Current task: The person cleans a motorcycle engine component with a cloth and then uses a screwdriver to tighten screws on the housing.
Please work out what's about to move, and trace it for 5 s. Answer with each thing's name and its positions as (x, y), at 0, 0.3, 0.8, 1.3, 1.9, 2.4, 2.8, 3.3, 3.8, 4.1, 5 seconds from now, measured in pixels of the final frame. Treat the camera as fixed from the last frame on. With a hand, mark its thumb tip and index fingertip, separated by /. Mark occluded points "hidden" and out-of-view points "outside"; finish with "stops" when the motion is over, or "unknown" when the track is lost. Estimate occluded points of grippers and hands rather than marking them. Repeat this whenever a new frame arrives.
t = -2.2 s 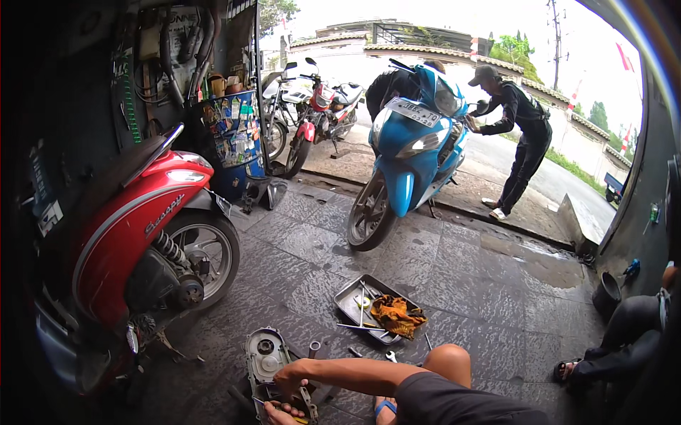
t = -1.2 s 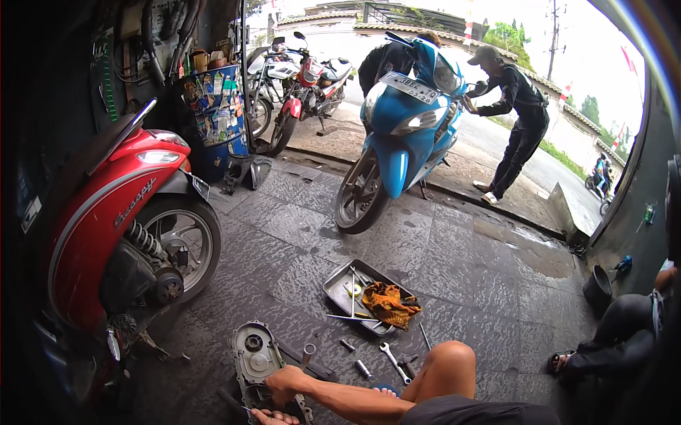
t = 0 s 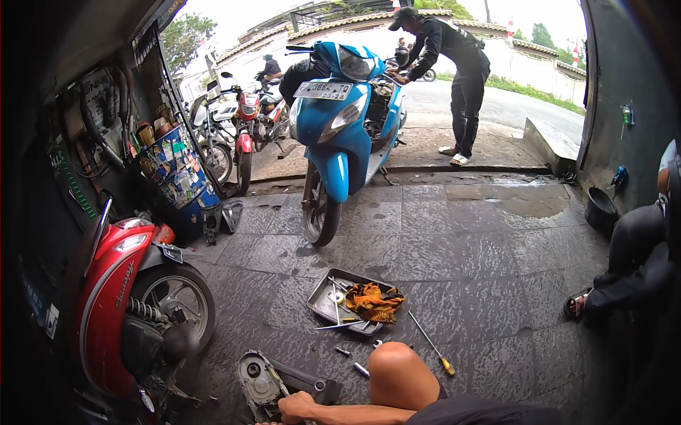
large metal ring wrench: (311, 393) (311, 396) (299, 394) (305, 396) (308, 396) (320, 404) (310, 384) (304, 381) (314, 384) (318, 391) (322, 387)
left hand: (256, 424)/outside (251, 420)/(264, 422) (246, 415)/(258, 413) (246, 419)/(261, 420) (248, 420)/(263, 420) (256, 423)/(268, 422) (259, 423)/(270, 422) (263, 424)/(275, 423) stops
right hand: (290, 415)/(290, 412) (289, 417)/(289, 412) (282, 416)/(280, 411) (288, 417)/(287, 413) (290, 415)/(291, 413) (294, 417)/(300, 412) (290, 416)/(298, 410) (293, 417)/(302, 409) (293, 410)/(297, 404) (294, 412)/(297, 402) (295, 413)/(286, 388)

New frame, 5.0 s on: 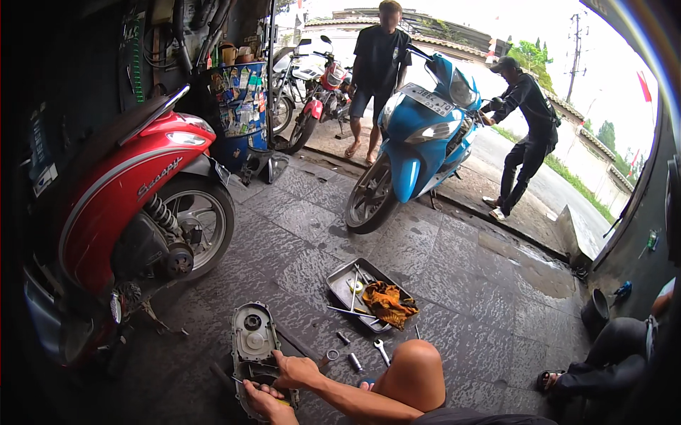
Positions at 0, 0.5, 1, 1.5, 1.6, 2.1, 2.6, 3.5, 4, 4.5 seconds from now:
yellow-handled screwdriver: (263, 392) (265, 375) (266, 375) (269, 370) (272, 369) (280, 364) (279, 377) (275, 387) stops
large metal ring wrench: (318, 364) (301, 365) (335, 387) (353, 397) (361, 399) (357, 394) (299, 356) (318, 421) (309, 366) (305, 353)
left hand: (244, 381)/(256, 386) (265, 370)/(274, 371) (267, 372)/(276, 374) (265, 368)/(277, 369) (266, 366)/(279, 367) (281, 362)/(288, 363) (276, 368)/(289, 376) (269, 375)/(282, 382) (275, 375)/(288, 382) (275, 375)/(288, 381)
right hand: (279, 381)/(279, 352) (293, 370)/(297, 361) (303, 387)/(303, 385) (336, 410)/(320, 401) (340, 408)/(325, 397) (313, 384)/(323, 390) (295, 366)/(310, 351) (299, 404)/(305, 410) (307, 372)/(316, 372) (305, 367)/(313, 364)

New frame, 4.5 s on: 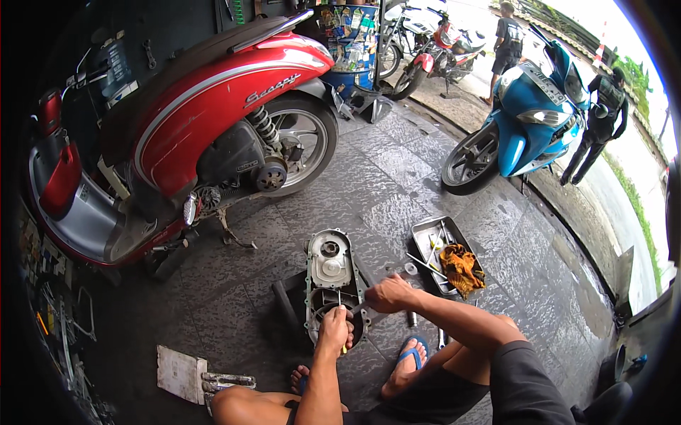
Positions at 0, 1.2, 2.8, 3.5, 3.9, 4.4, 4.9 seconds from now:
yellow-handled screwdriver: (342, 317) (338, 318) (325, 309) (329, 317) (332, 319) (333, 324) (329, 323)
large metal ring wrench: (381, 292) (381, 348) (425, 289) stops
left hand: (342, 307)/(351, 317) (340, 308)/(342, 315) (323, 310)/(312, 308) (335, 320)/(319, 314) (331, 325)/(320, 316) (335, 322)/(324, 318) (334, 320)/(316, 315)
right hand: (373, 307)/(380, 306) (366, 339)/(367, 345) (358, 307)/(361, 302) (368, 312)/(371, 310) (364, 315)/(371, 312) (369, 305)/(375, 304) (364, 308)/(369, 307)

